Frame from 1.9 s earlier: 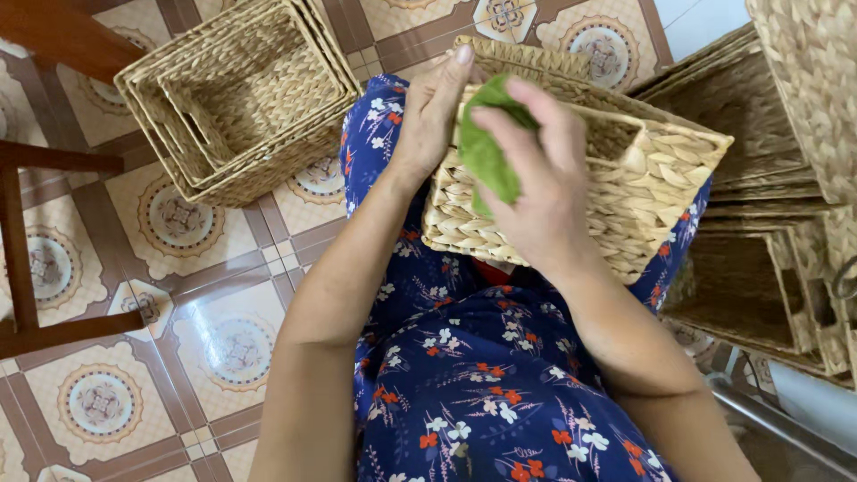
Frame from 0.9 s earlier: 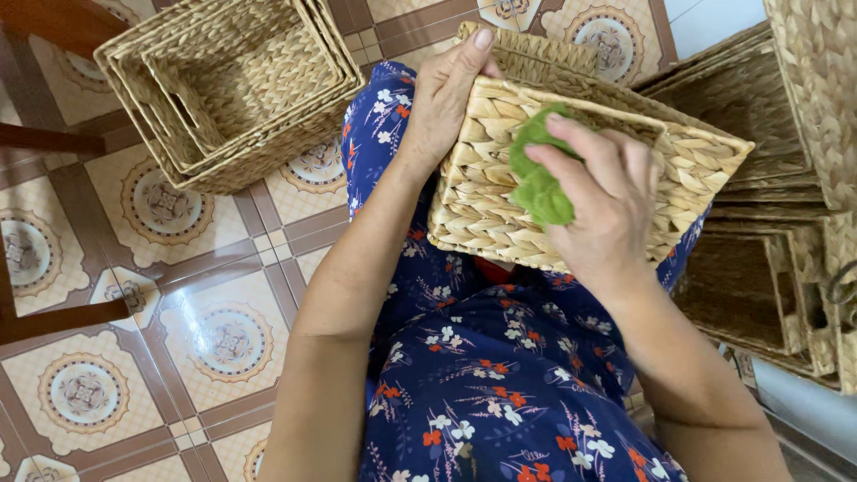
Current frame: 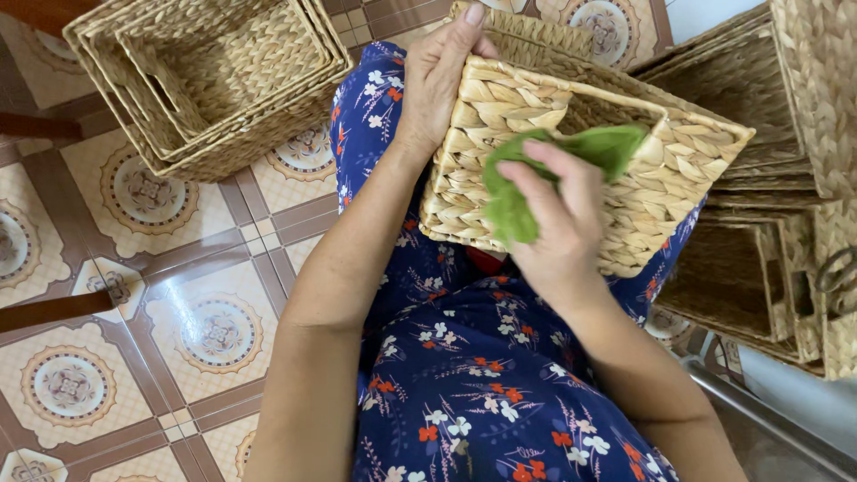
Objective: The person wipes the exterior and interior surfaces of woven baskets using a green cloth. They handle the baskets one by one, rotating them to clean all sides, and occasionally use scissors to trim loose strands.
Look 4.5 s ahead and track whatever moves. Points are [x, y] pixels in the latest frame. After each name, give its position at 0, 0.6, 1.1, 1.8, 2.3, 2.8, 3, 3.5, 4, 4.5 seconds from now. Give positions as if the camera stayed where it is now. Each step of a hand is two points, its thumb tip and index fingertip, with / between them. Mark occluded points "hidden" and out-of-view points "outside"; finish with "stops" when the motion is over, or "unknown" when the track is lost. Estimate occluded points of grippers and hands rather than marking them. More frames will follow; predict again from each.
green cloth: [542, 174] [671, 227] [680, 172] [615, 211] [518, 194] [563, 219] [489, 198] [544, 230] [513, 238] [590, 231]
left hand: [468, 14]/[492, 64] [459, 9]/[494, 63] [483, 46]/[474, 75] [484, 40]/[477, 74] [485, 35]/[479, 71] [485, 43]/[485, 76] [482, 38]/[479, 72] [483, 43]/[499, 62] [477, 39]/[483, 69] [479, 33]/[485, 64]
right hand: [496, 199]/[505, 166] [643, 226]/[666, 204] [659, 169]/[696, 145] [584, 219]/[608, 196] [485, 209]/[502, 179] [529, 237]/[539, 207] [458, 223]/[458, 195] [525, 266]/[514, 234] [487, 281]/[478, 251] [556, 236]/[573, 215]

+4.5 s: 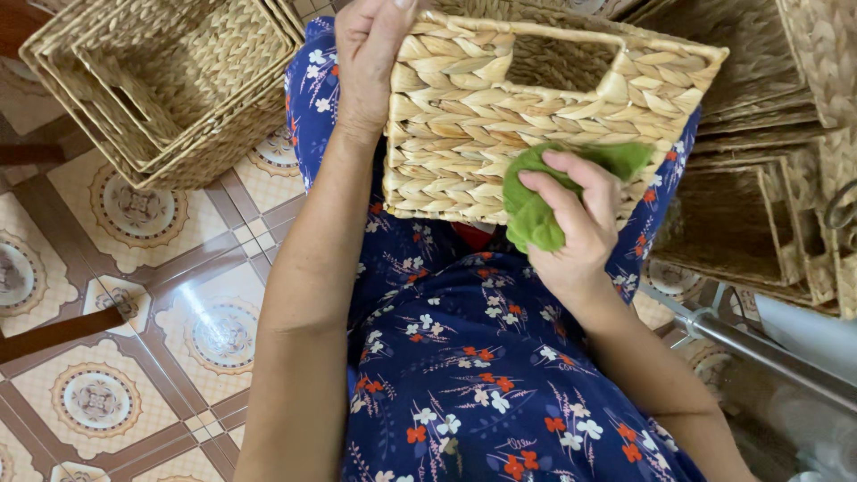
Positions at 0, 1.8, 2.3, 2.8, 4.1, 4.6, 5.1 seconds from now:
green cloth: [552, 190] [607, 207] [549, 173] [573, 135] [512, 129] [562, 168] [449, 191]
right hand: [520, 201]/[531, 176] [578, 223]/[587, 194] [528, 183]/[540, 154] [546, 144]/[568, 109] [469, 142]/[474, 110] [530, 199]/[528, 172] [437, 234]/[411, 207]

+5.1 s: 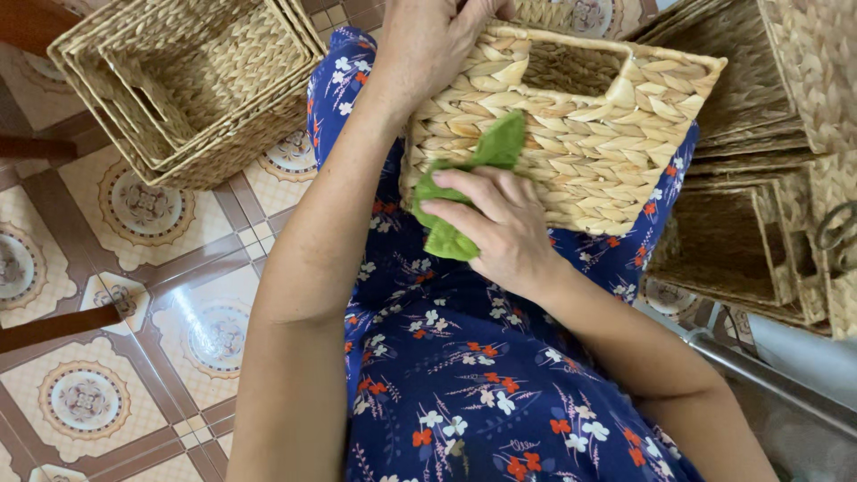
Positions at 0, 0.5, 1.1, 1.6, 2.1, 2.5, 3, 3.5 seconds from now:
woven rectangular basket: [556, 123] [559, 127] [537, 128] [584, 128] [558, 117] [524, 124] [533, 107] [541, 113]
green cloth: [466, 190] [635, 222] [701, 220] [739, 183] [699, 203] [632, 208] [571, 147] [438, 79]
left hand: outside/[498, 2] outside [696, 82]/[651, 69] outside/[461, 27] outside/[385, 4] outside/[407, 42] [387, 32]/outside [375, 11]/outside
right hand: [451, 232]/[429, 202] [625, 212]/[650, 178] [751, 208]/[724, 163] [797, 160]/[800, 109] [737, 179]/[720, 147] [656, 183]/[653, 166] [580, 139]/[605, 112] [429, 119]/[423, 65]

